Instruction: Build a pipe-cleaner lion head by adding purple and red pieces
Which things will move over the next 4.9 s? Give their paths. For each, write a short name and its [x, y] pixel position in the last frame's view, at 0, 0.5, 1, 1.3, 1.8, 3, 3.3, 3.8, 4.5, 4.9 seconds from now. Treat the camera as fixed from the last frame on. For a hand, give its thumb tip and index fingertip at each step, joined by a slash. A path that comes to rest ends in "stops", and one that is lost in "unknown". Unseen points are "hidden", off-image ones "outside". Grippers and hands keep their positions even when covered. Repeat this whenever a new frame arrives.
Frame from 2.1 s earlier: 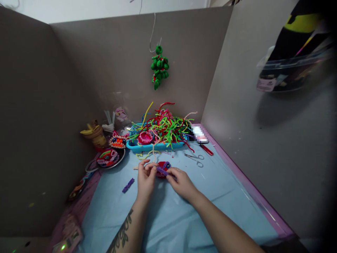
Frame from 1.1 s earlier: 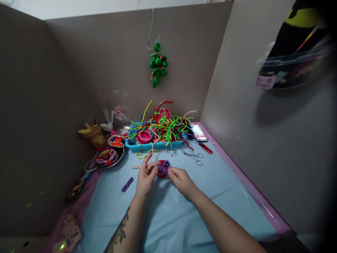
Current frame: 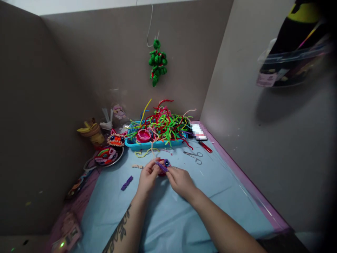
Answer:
purple pipe-cleaner strip: [162, 167] [162, 167] [142, 161] [148, 160] [168, 167] [175, 162] [174, 167] [169, 168] [170, 171] [171, 170]
purple pipe-cleaner strip: [127, 183] [127, 183] [127, 183] [127, 183] [127, 183] [168, 164] [163, 168] [165, 169] stops
left hand: [160, 165]/[159, 158] [161, 166]/[160, 164] [146, 160]/[143, 157] [152, 161]/[149, 156] [171, 176]/[166, 164] [166, 164]/[168, 162] [166, 169]/[166, 168] [166, 169]/[168, 172] [166, 171]/[165, 171] [164, 168]/[166, 167]
right hand: [168, 172]/[166, 176] [167, 173]/[166, 177] [170, 171]/[165, 168] [180, 161]/[178, 154] [169, 169]/[168, 168] [174, 164]/[175, 162] [171, 167]/[170, 165] [172, 170]/[168, 170] [168, 171]/[167, 171] [169, 170]/[167, 169]

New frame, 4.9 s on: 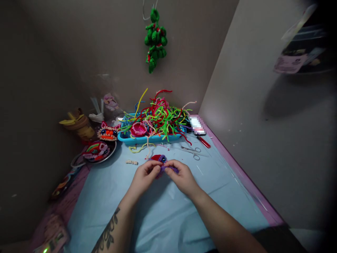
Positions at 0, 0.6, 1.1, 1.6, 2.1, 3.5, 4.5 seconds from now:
purple pipe-cleaner strip: [163, 168] [160, 168] [158, 170] [156, 169] [155, 170] [156, 169] [159, 169]

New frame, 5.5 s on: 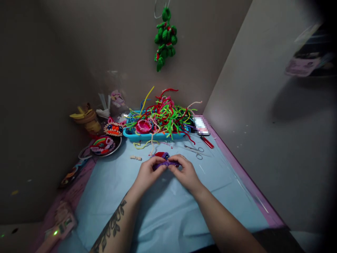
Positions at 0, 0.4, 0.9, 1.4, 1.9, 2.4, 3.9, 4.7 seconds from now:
left hand: [166, 166]/[166, 162] [165, 168]/[166, 167] [165, 167]/[168, 163] [165, 166]/[164, 166] [165, 168]/[166, 170] [164, 168]/[165, 167] [165, 165]/[161, 163] [166, 165]/[164, 162]

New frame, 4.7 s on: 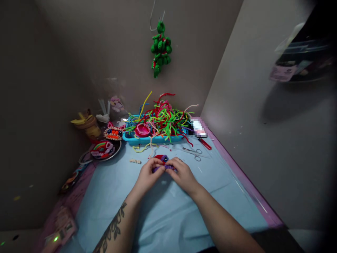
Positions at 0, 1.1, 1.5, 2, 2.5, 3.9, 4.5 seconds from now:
right hand: [167, 169]/[164, 167] [168, 166]/[167, 164] [170, 165]/[170, 162] [168, 169]/[166, 166] [167, 167]/[164, 161] [169, 166]/[168, 165] [169, 166]/[169, 163]

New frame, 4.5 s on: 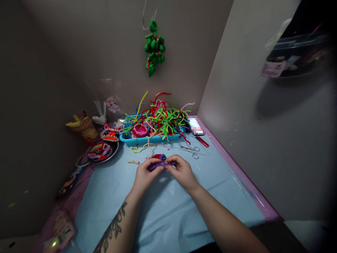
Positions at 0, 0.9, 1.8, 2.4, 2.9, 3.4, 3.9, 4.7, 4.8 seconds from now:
red and purple pipe-cleaner lion head: [159, 157] [159, 157] [159, 157] [155, 162] [156, 162] [154, 160] [148, 162] [151, 162] [151, 161]
purple pipe-cleaner strip: [164, 164] [161, 160] [159, 169] [159, 168] [160, 170] [162, 168] [162, 168] [167, 169] [166, 170]
purple pipe-cleaner strip: [157, 165] [159, 160] [158, 169] [158, 168] [159, 170] [161, 168] [162, 168] [167, 169] [166, 170]
left hand: [163, 167]/[161, 162] [156, 164]/[156, 159] [151, 170]/[152, 170] [151, 168]/[149, 166] [152, 171]/[149, 166] [157, 165]/[151, 162] [161, 164]/[155, 161] [154, 157]/[157, 161] [154, 158]/[158, 161]
right hand: [167, 165]/[167, 162] [172, 157]/[174, 158] [170, 167]/[167, 163] [169, 165]/[165, 152] [169, 167]/[166, 151] [168, 165]/[166, 154] [163, 170]/[161, 166] [165, 168]/[160, 166] [165, 170]/[159, 168]

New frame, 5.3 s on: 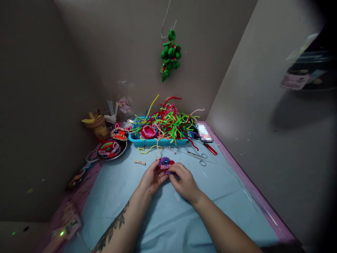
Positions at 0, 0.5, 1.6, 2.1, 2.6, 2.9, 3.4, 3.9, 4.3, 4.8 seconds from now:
red and purple pipe-cleaner lion head: [165, 164] [164, 159] [167, 168] [170, 175] stops
purple pipe-cleaner strip: [170, 173] [178, 171] [182, 182] [178, 165] [180, 168] [179, 168] [177, 167] [177, 166] [178, 167] [184, 188]
purple pipe-cleaner strip: [170, 173] [178, 171] [182, 182] [178, 165] [180, 168] [179, 168] [177, 167] [177, 166] [178, 167] [184, 188]
left hand: [160, 160]/[166, 161] [158, 159]/[163, 158] [165, 165]/[164, 160] [167, 166]/[167, 166] [168, 167]/[167, 167] [168, 167]/[166, 168] stops
right hand: [172, 174]/[167, 172] [173, 169]/[172, 168] [175, 164]/[176, 164] [177, 166]/[177, 167] [177, 167]/[177, 169] [175, 167]/[176, 170] [175, 167]/[177, 169] [176, 166]/[180, 169] stops

